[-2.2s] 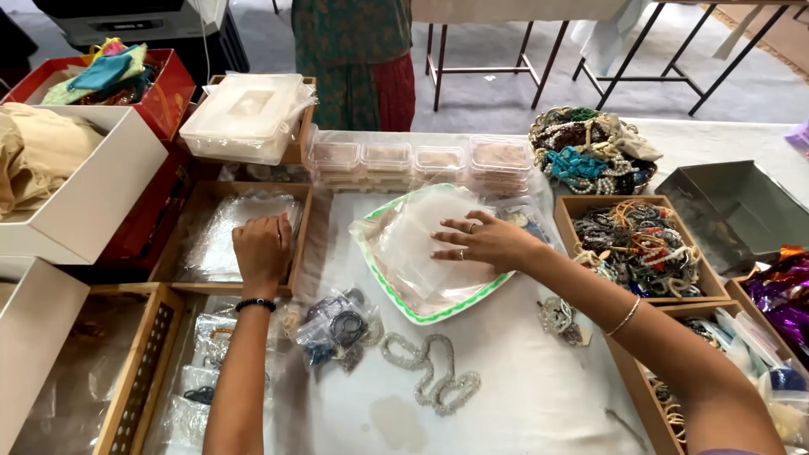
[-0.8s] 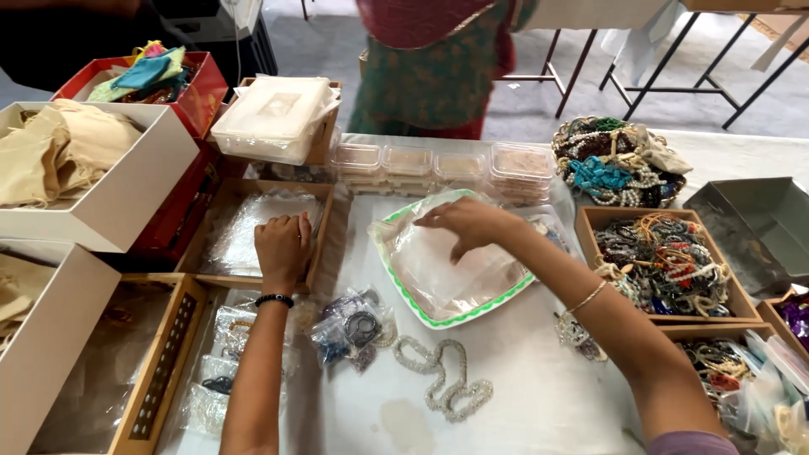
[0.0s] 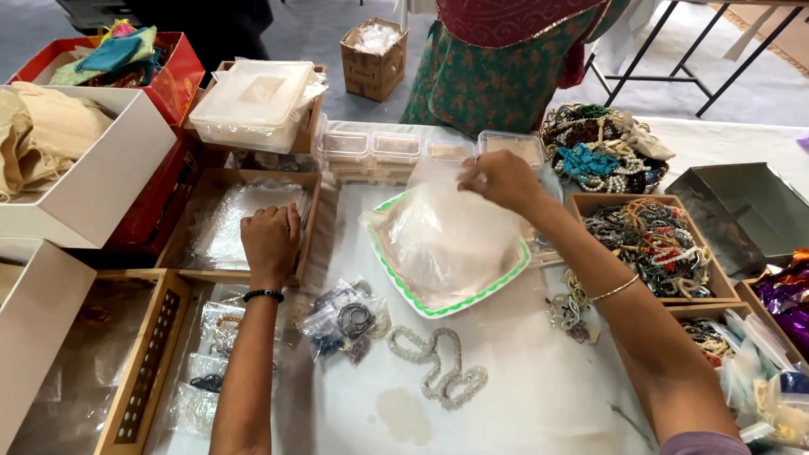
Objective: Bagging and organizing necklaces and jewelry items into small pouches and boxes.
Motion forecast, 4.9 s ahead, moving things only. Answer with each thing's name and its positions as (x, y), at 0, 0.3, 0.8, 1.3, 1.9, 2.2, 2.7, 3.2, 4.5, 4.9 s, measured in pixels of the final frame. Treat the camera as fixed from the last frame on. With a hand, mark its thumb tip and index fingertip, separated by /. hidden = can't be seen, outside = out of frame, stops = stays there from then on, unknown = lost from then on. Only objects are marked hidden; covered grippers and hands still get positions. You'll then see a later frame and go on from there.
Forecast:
large clear plastic bag: (453, 221) (503, 178) (410, 335) (408, 352) (393, 383) (394, 384) (402, 394) (402, 394) (399, 396) (362, 356)
left hand: (293, 206)/(288, 222) (295, 205)/(290, 222) (297, 203)/(291, 215) (296, 206)/(291, 211) (295, 207)/(290, 206) (297, 206)/(291, 206) (299, 206)/(294, 206) (295, 212)/(293, 209) (264, 194)/(294, 198) (274, 196)/(297, 203)
right hand: (459, 192)/(460, 182) (504, 139)/(511, 123) (443, 331)/(430, 332) (426, 356)/(404, 347) outside/(365, 408) (386, 454)/(370, 413) (355, 345)/(316, 285) (370, 377)/(371, 315) (392, 411)/(365, 358) (373, 356)/(383, 328)

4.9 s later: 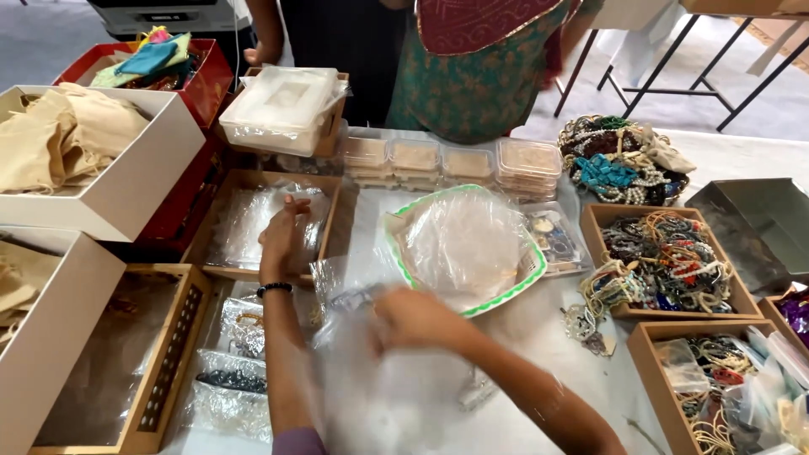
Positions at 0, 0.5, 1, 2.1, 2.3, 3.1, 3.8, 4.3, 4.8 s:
large clear plastic bag: (367, 354) (417, 199) (450, 182) hidden hidden hidden hidden hidden hidden
white basket with green rim: (464, 250) (464, 250) (451, 231) (457, 78) (475, 78) (613, 16) stops
small clear box of jewelry: (554, 240) (554, 240) (554, 240) (554, 240) (554, 240) (469, 235) (252, 220) (251, 232) (251, 232)
left hand: (286, 196)/(307, 204) (292, 202)/(301, 206) (305, 209)/(307, 206) (312, 225)/(298, 222) (309, 228)/(293, 222) (309, 224)/(295, 234) (341, 237)/(327, 249) (330, 189)/(320, 196) (264, 108)/(282, 118)
right hand: (378, 354)/(388, 327) (439, 207)/(445, 194) (456, 219)/(496, 202) (517, 61)/(516, 64) (517, 107)/(531, 69) (462, 251)/(471, 194) (294, 234)/(276, 231) (468, 297)/(460, 289) (475, 294)/(469, 289)

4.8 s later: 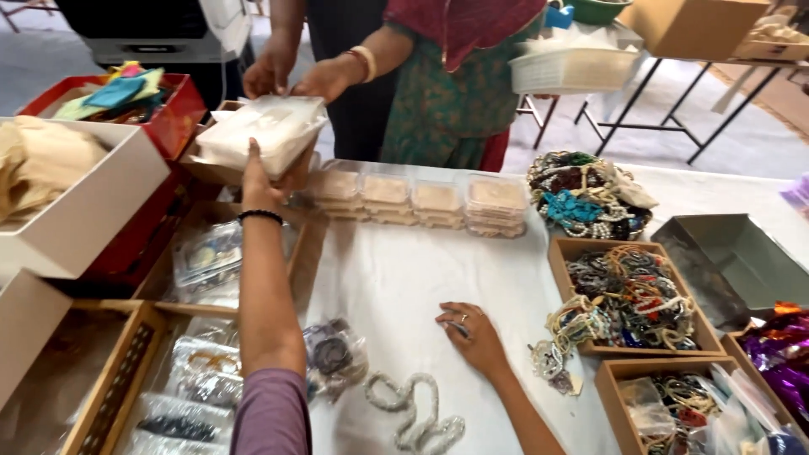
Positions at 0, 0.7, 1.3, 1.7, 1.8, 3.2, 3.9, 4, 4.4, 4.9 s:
translucent white hinged plastic case: (263, 131) (366, 169) (433, 291) (433, 296) (432, 298) (198, 250) (203, 243) stops
clear bead necklace: (416, 412) (416, 412) (416, 412) (416, 412) (416, 412) (416, 412) (429, 415) (434, 401) (446, 345) (435, 354)
left hand: (250, 139)/(268, 148) (330, 248)/(327, 253) (393, 326)/(377, 288) (403, 337)/(393, 305) (407, 343)/(392, 306) (234, 273)/(179, 270) (408, 369)/(409, 367) (427, 360)/(434, 347) (414, 325)/(414, 335) (382, 308)/(425, 299)
right hand: (447, 327)/(441, 321) (467, 324)/(498, 284) (480, 321)/(486, 300) (479, 320)/(483, 301) (479, 323)/(484, 303) (474, 322)/(496, 287) (467, 324)/(462, 314) (448, 346)/(434, 343) (489, 317)/(473, 326) (451, 344)/(453, 342)

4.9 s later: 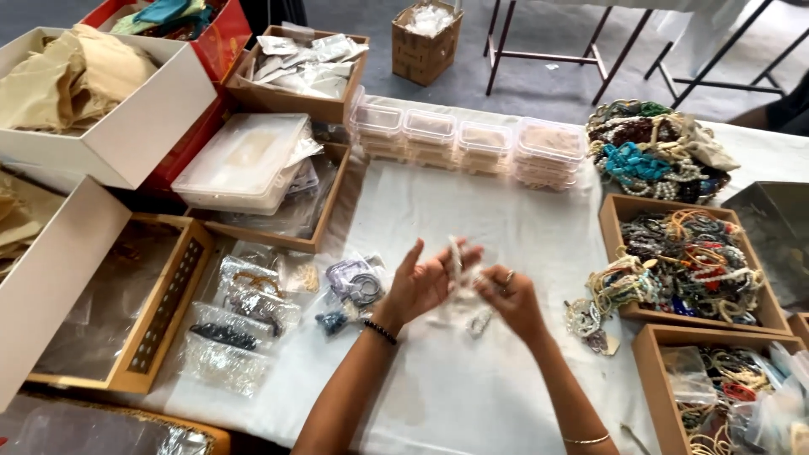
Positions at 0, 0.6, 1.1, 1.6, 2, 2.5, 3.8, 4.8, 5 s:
translucent white hinged plastic case: (244, 161) (244, 161) (244, 161) (244, 161) (263, 150) (480, 266) (479, 253) stops
clear bead necklace: (464, 288) (452, 256) (472, 253) (444, 283) (444, 279) hidden hidden hidden hidden
bunch of small clear pouches: hidden hidden hidden hidden hidden hidden (474, 240) (490, 209) (496, 217)
left hand: (415, 237)/(459, 234) (391, 228)/(431, 219) (460, 247)/(475, 244) (250, 181)/(267, 203) (272, 204)/(281, 211) (415, 266)/(415, 301) (464, 232)/(463, 203) (467, 221)/(473, 208) (471, 225)/(476, 212)
right hand: (481, 281)/(483, 280) (489, 282)/(492, 273) (487, 283)/(482, 282) (486, 281)/(479, 275) (481, 279)/(476, 270) (526, 319)/(540, 271) (499, 238)/(490, 228) (516, 232)/(516, 211) (515, 246)/(522, 244)

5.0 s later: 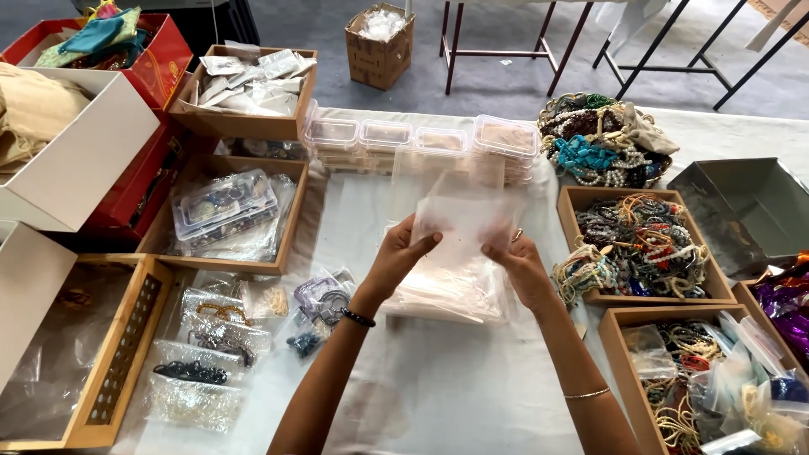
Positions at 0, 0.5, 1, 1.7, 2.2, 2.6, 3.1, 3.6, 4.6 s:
bunch of small clear pouches: (465, 225) (471, 226) (464, 235) (494, 215) (501, 259) (455, 217) (513, 173) (518, 210) (512, 226)
left hand: (440, 236)/(444, 222) (448, 248)/(453, 228) (427, 255)/(440, 233) (418, 230)/(423, 226) (406, 226)/(425, 212) (447, 218)/(453, 215) (420, 294)/(451, 272) (425, 248)/(443, 242) (424, 267)/(446, 250)
right hand: (488, 251)/(495, 248) (482, 251)/(479, 240) (485, 245)/(479, 233) (505, 236)/(507, 224) (505, 237)/(497, 232) (468, 216)/(449, 211) (538, 175)/(569, 120) (537, 214)/(554, 168) (534, 221)/(566, 169)

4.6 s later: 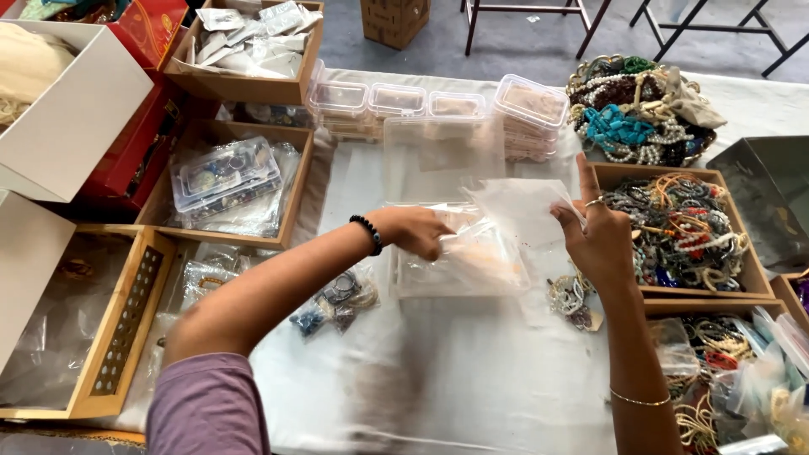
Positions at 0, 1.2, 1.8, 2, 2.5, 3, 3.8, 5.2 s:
translucent white hinged plastic case: (455, 253) (455, 253) (434, 254) (437, 266) (441, 275) stops
bunch of small clear pouches: (525, 212) (448, 251) (442, 243) (446, 249) (434, 257) (431, 260) (437, 258) (502, 175)
left hand: (430, 251)/(453, 234) (431, 229)/(423, 186) (422, 243)/(411, 205) (417, 255)/(412, 216) (415, 262)/(418, 226) (415, 238)/(417, 221) (413, 240)/(416, 230) (408, 178)/(442, 182)
right hand: (549, 208)/(587, 154) (443, 280)/(437, 267) (440, 280)/(431, 272) (445, 282)/(438, 263) (447, 248)/(447, 249) (460, 260)/(431, 231) (459, 266)/(440, 262) (538, 193)/(523, 182)

